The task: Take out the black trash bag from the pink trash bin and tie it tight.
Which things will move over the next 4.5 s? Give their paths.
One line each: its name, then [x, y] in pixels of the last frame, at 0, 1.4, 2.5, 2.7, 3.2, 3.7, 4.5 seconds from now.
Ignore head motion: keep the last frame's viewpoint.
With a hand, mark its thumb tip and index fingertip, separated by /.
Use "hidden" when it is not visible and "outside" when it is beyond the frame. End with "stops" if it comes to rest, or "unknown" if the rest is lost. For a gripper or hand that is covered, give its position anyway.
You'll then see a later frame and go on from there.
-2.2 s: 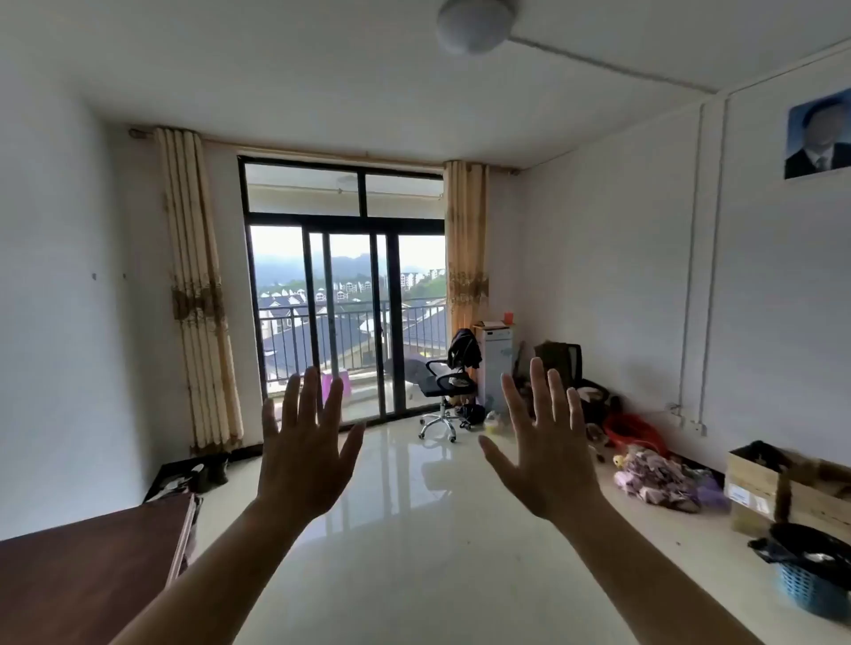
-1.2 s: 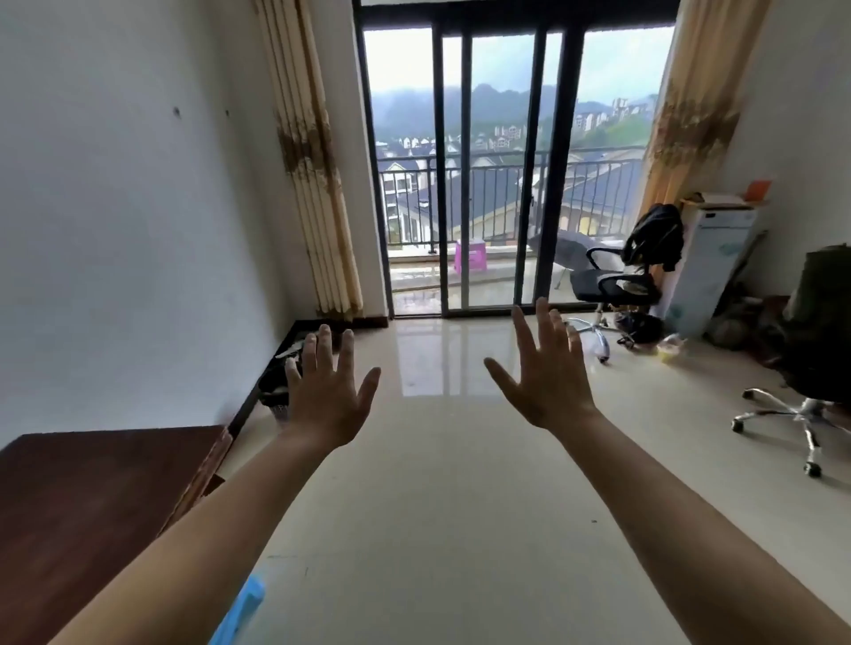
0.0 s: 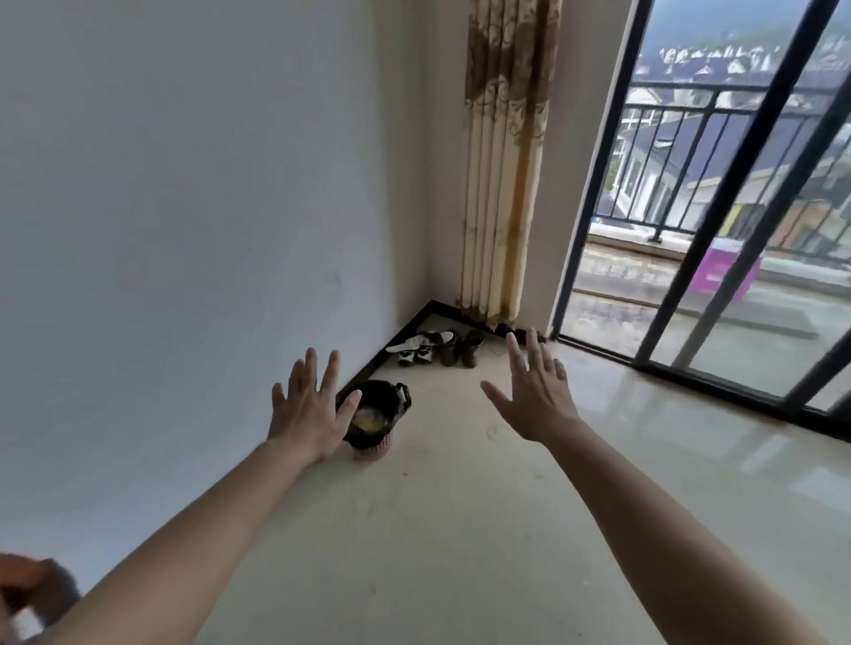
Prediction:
black trash bag with food scraps: [374, 412] [374, 412] [353, 372] [356, 379] [350, 354] [361, 300] [396, 244]
left hand: [354, 391]/[331, 350] [337, 380]/[322, 390] [327, 374]/[330, 372] [331, 385]/[332, 386] [322, 352]/[320, 358] [325, 289]/[325, 296] [387, 172]/[367, 173]
right hand: [484, 381]/[514, 333] [402, 354]/[411, 350] [382, 360]/[376, 361] [385, 368]/[381, 367] [380, 336]/[377, 334] [401, 272]/[391, 278] [393, 235]/[393, 241]

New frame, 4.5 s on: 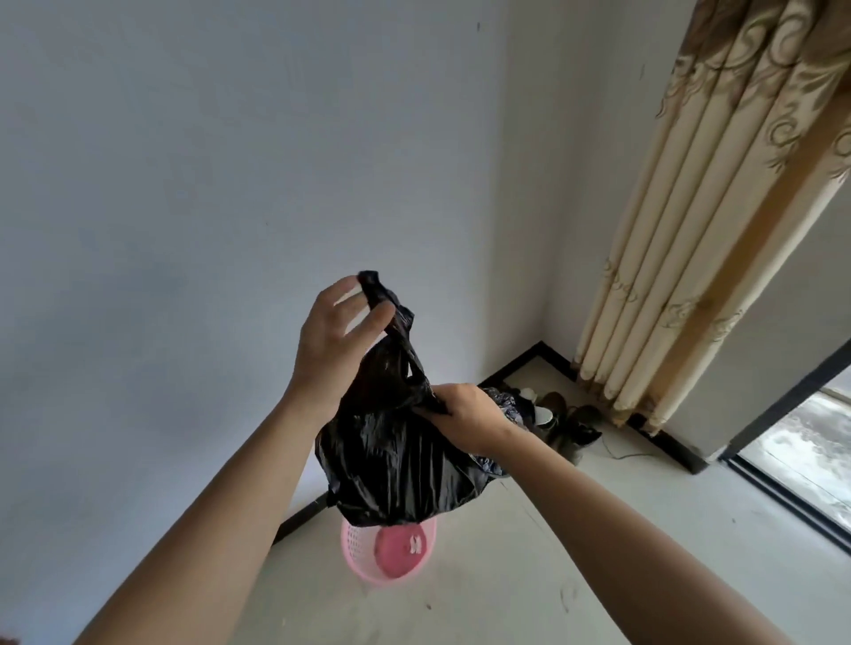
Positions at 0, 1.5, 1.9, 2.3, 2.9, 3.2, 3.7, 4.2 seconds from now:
black trash bag with food scraps: [396, 455] [366, 463] [328, 491] [306, 505] [329, 464] [289, 465] [334, 477] [314, 468]
left hand: [394, 307]/[368, 282] [363, 393]/[360, 385] [351, 361]/[352, 408] [342, 372]/[376, 410] [345, 393]/[298, 383] [335, 403]/[296, 383] [272, 385]/[261, 381] [248, 345]/[260, 390]
right hand: [411, 405]/[416, 408] [409, 387]/[421, 396] [399, 383]/[398, 369] [371, 317]/[373, 338] [376, 407]/[382, 419] [360, 414]/[354, 349] [357, 416]/[357, 424] [376, 347]/[372, 373]

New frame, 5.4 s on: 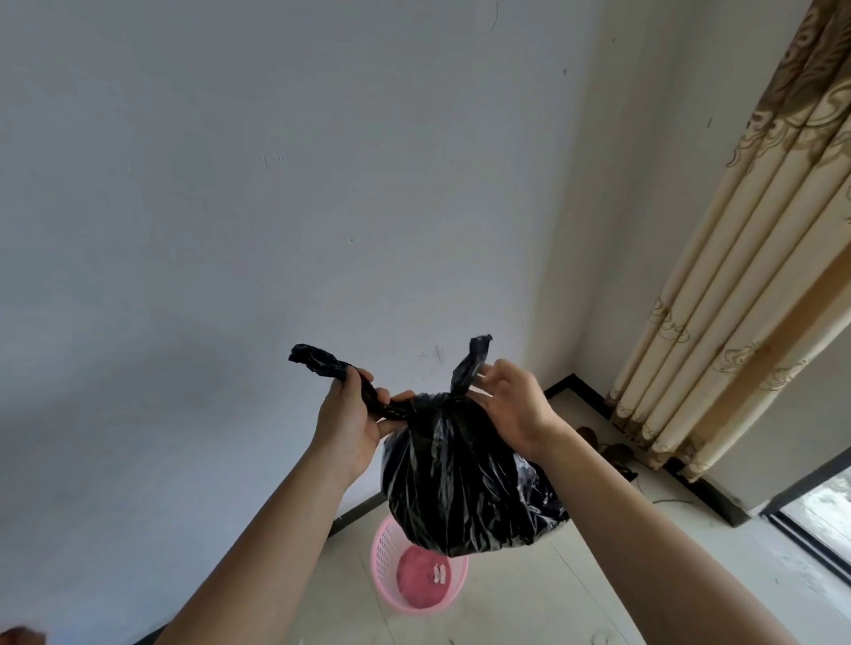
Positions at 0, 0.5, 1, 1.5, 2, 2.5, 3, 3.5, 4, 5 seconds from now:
black trash bag with food scraps: [459, 479] [450, 446] [460, 521] [459, 517] [412, 543] [429, 517] [423, 462] [402, 449] [427, 439] [461, 473]
left hand: [351, 367]/[372, 382] [376, 367]/[400, 373] [415, 404]/[408, 390] [427, 382]/[446, 402] [428, 382]/[454, 437] [374, 367]/[423, 388] [359, 357]/[363, 396] [397, 374]/[349, 381] [401, 387]/[350, 373] [403, 371]/[366, 374]
right hand: [478, 375]/[461, 378] [480, 362]/[465, 393] [467, 410]/[482, 423] [438, 421]/[469, 435] [451, 346]/[442, 368] [477, 365]/[461, 369] [476, 365]/[463, 371] [483, 358]/[478, 364] [480, 389]/[470, 396] [454, 388]/[457, 384]

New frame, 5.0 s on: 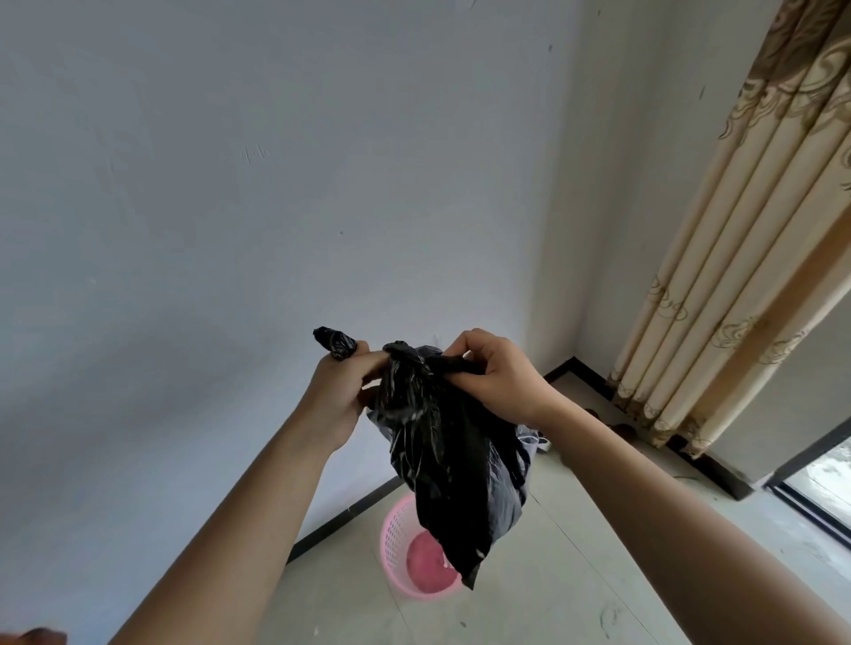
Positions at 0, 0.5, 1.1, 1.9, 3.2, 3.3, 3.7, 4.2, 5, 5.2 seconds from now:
black trash bag with food scraps: [455, 459] [443, 458] [416, 471] [398, 437] hidden hidden hidden hidden hidden hidden
left hand: [394, 361]/[355, 365] [396, 367]/[356, 363] [388, 366]/[351, 371] [330, 344]/[313, 372] unknown
right hand: [446, 374]/[448, 370] [449, 387]/[443, 373] [412, 361]/[407, 365] [425, 366]/[429, 371] unknown

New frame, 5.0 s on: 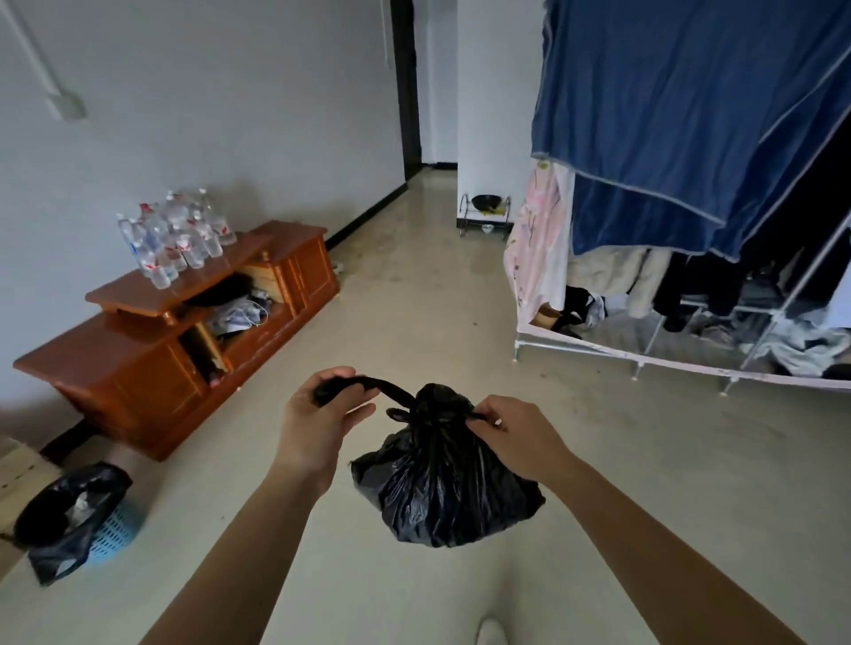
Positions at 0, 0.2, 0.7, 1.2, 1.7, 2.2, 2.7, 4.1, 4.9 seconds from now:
black trash bag with food scraps: [444, 476] [438, 391] [406, 278] [391, 223] [396, 184] [391, 163] [400, 148] [404, 141] [397, 188]
left hand: [361, 392]/[355, 378] [380, 302]/[378, 294] [354, 227]/[352, 227] [357, 180]/[358, 184] [369, 149]/[369, 152] [370, 131]/[370, 133] [384, 117]/[383, 117] [393, 119]/[393, 119] [388, 170]/[388, 171]
right hand: [468, 420]/[471, 425] [454, 336]/[456, 341] [406, 231]/[407, 233] [397, 184]/[397, 186] [399, 154]/[399, 154] [396, 138]/[395, 137] [403, 128]/[404, 129] [408, 127]/[407, 129] [401, 176]/[403, 178]

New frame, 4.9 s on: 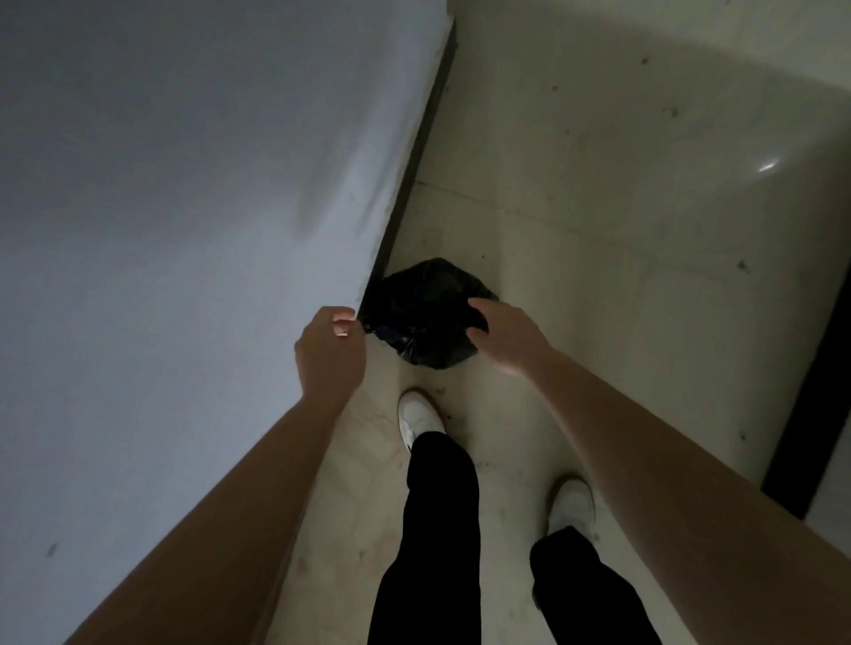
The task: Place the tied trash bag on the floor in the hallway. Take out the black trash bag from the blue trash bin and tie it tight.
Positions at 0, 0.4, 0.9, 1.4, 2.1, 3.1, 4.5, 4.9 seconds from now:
black trash bag with food scraps: [428, 314] [452, 329] [452, 329] hidden hidden hidden hidden hidden
left hand: [356, 326]/[356, 320] [332, 317]/[330, 308] unknown
right hand: [470, 329]/[472, 299] [572, 288]/[570, 244] unknown

